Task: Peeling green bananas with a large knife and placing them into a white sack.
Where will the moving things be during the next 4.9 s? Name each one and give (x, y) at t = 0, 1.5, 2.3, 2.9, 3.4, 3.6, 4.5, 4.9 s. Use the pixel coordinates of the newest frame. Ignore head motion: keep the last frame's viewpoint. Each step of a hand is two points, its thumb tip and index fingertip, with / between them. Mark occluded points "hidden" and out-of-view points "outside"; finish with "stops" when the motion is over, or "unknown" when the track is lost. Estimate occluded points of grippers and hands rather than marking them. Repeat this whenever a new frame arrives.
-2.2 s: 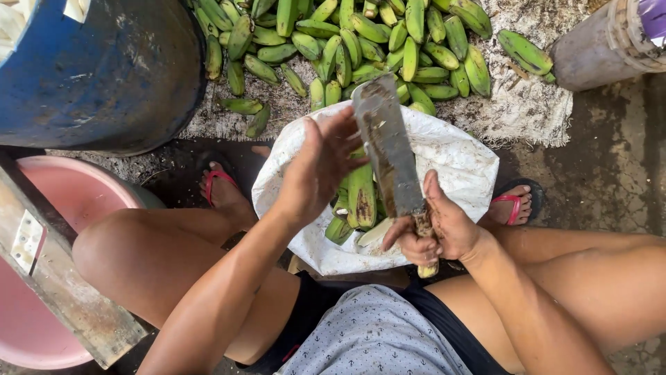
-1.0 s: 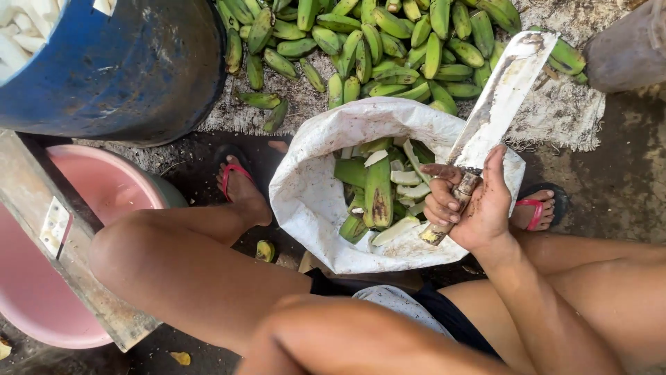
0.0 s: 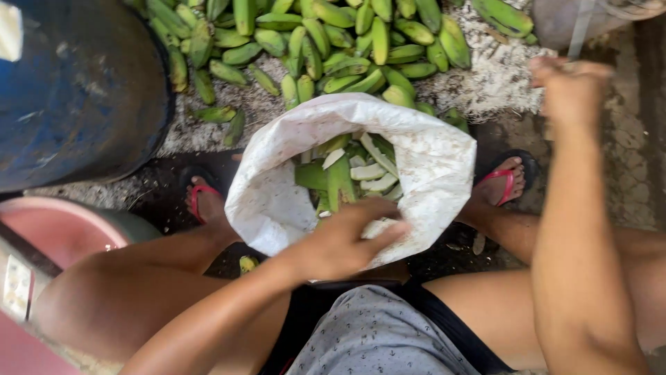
large knife: (581, 31) (451, 20) (336, 203) (334, 197) (367, 203) (375, 150) (356, 192) (343, 202)
banana: hidden (419, 104) (343, 211) (345, 218) (330, 208) (319, 182) (332, 202) (341, 215)
left hand: (407, 228)/(405, 217) (359, 175)/(328, 118) (349, 212)/(344, 198) (348, 222)/(332, 214) (334, 218)/(321, 185) (321, 185)/(292, 157) (360, 224)/(340, 195) (363, 228)/(354, 210)
right hand: (533, 59)/(541, 71) (414, 108)/(434, 109) (368, 219)/(389, 235) (361, 210)/(386, 228) (375, 188)/(385, 225) (367, 181)/(366, 219) (389, 213)/(402, 228) (375, 217)/(396, 231)

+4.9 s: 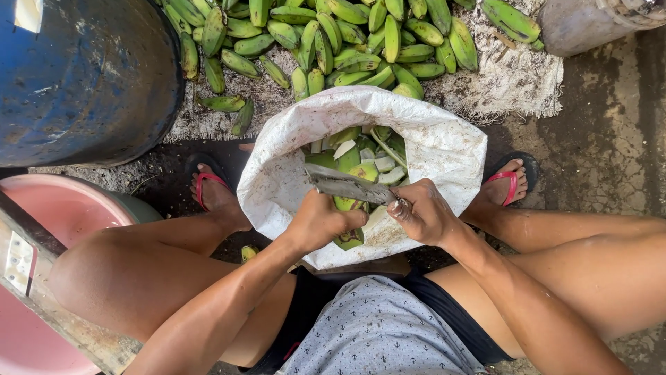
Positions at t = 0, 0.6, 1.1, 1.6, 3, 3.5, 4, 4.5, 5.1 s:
large knife: (356, 187) (375, 168) (369, 184) (364, 182) (365, 178) (361, 181) (355, 185) (352, 186) (348, 184)
banana: (354, 200) (331, 180) (303, 154) (311, 156) (292, 140) (289, 132) (281, 130) (279, 128) (273, 129)
left hand: (375, 214)/(366, 196) (348, 184)/(346, 162) (331, 156)/(302, 117) (329, 161)/(306, 129) (283, 115)/(272, 94) (275, 110)/(272, 109) (282, 112)/(261, 96) (295, 114)/(274, 96) (274, 122)/(253, 101)
right hand: (389, 202)/(406, 219) (401, 185)/(392, 226) (394, 197)/(390, 249) (388, 205)/(383, 242) (397, 192)/(421, 236) (389, 195)/(415, 240) (391, 201)/(414, 243) (387, 203)/(410, 246) (379, 206)/(399, 250)

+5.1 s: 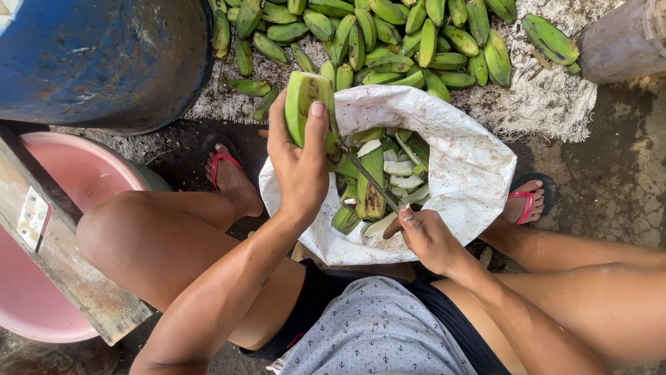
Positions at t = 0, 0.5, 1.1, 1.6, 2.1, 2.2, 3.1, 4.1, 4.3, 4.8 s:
large knife: (371, 180) (380, 178) (377, 188) (461, 116) (442, 111) (443, 108) (471, 102) (474, 96) (455, 105) (438, 120)
banana: (311, 115) (325, 122) (310, 117) (369, 145) (398, 166) (400, 164) (394, 171) (369, 134) (401, 166) (384, 157)
left hand: (315, 107)/(294, 83) (334, 100)/(331, 89) (303, 109)/(300, 86) (385, 132)/(374, 120) (381, 150)/(380, 167) (383, 145)/(377, 168) (379, 136)/(393, 160) (383, 145)/(376, 103) (387, 155)/(416, 144) (382, 133)/(408, 140)
right hand: (401, 206)/(414, 253) (420, 195)/(437, 227) (408, 194)/(405, 264) (411, 184)/(403, 170) (384, 180)/(390, 174) (393, 189)/(398, 187) (418, 165)/(417, 165) (440, 155)/(437, 153) (441, 162)/(411, 169) (399, 200)/(395, 192)

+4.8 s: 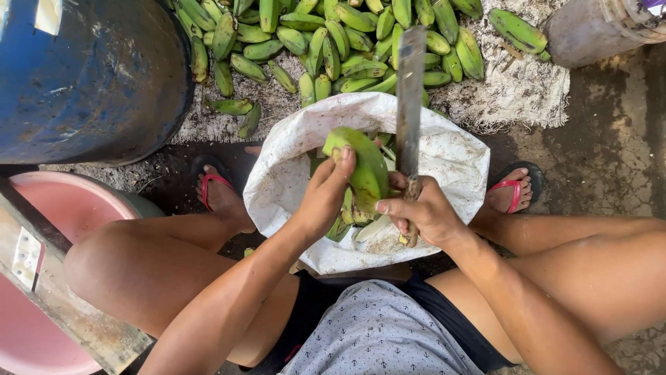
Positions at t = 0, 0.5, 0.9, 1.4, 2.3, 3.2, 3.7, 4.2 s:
large knife: (409, 125) (375, 183) (371, 188) (371, 185) (365, 189) (366, 187) (353, 188) (353, 184)
banana: (360, 167) (319, 148) (314, 155) (314, 149) (283, 135) (295, 138) (296, 152) (298, 150)
left hand: (351, 145)/(380, 149) (340, 167)/(315, 124) (348, 173)/(309, 131) (332, 159)/(310, 132) (270, 139)/(282, 115) (287, 138)/(297, 109) (253, 134)/(297, 119) (250, 110)/(290, 119)
right hand: (381, 206)/(377, 198) (398, 217)/(396, 242) (400, 211)/(410, 252) (398, 202)/(415, 256) (400, 213)/(381, 253) (395, 209)/(382, 255) (382, 210)/(358, 258) (381, 204)/(389, 261)

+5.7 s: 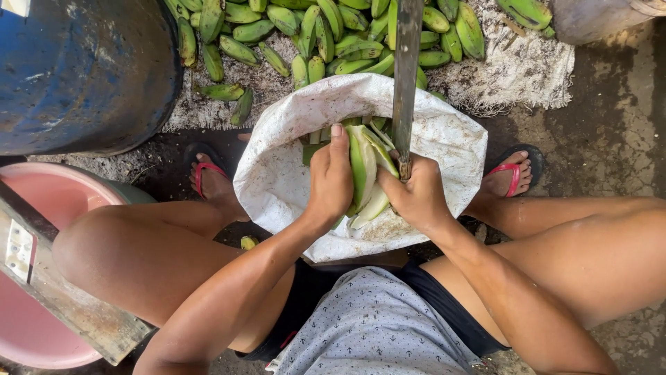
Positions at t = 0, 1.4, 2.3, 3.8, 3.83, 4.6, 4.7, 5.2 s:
large knife: (405, 89) (378, 128) (358, 167) (360, 159) (362, 159) (398, 152) (410, 102) (378, 94)
banana: (361, 167) (306, 136) (302, 136) (302, 138) (304, 138) (299, 125) (313, 131) (348, 141)
left hand: (337, 128)/(358, 170) (323, 129)/(304, 105) (327, 134)/(298, 102) (329, 142)/(304, 103) (331, 144)/(305, 104) (307, 118)/(297, 69) (325, 125)/(305, 75) (357, 135)/(344, 112)
right hand: (383, 168)/(387, 187) (412, 160)/(396, 214) (389, 190)/(377, 233) (398, 176)/(413, 218) (401, 176)/(415, 215) (432, 195)/(418, 210) (408, 182)/(387, 175) (354, 175)/(359, 175)

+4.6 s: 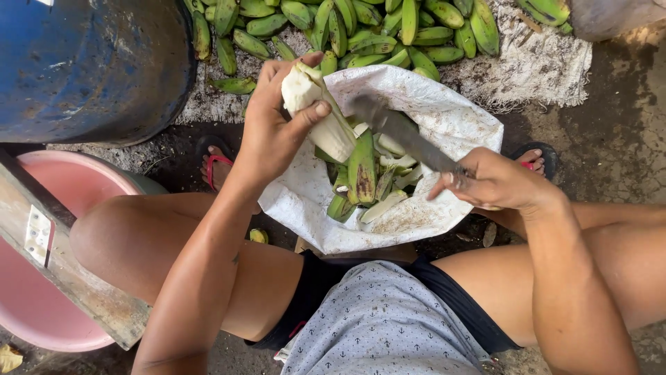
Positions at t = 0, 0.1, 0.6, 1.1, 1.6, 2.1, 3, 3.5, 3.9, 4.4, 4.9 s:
large knife: (414, 144) (429, 91) (395, 85) (398, 88) (396, 83) (378, 109) (346, 152) (359, 176) (374, 154) (437, 91) (432, 88)
banana: (318, 112) (331, 120) (365, 131) (371, 138) (372, 138) (325, 116) (333, 124) (367, 138) (353, 196) (353, 177) hidden
left hand: (327, 104)/(317, 56) (343, 114)/(324, 64) (375, 124)/(361, 102) (376, 129)/(368, 109) (371, 127)/(370, 116) (307, 95)/(335, 103) (325, 107)/(353, 127) (364, 108)/(373, 140) (356, 188)/(360, 178) (353, 146)/(365, 173) (365, 166)/(364, 153)
right hand: (448, 187)/(432, 202) (424, 172)/(402, 166) (369, 166)/(374, 166) (387, 166)/(388, 174) (386, 156)/(393, 172) (388, 149)/(405, 171) (381, 186)/(396, 186) (400, 194)/(423, 182) (413, 177)/(426, 191) (462, 121)/(419, 154) (461, 122)/(401, 161)

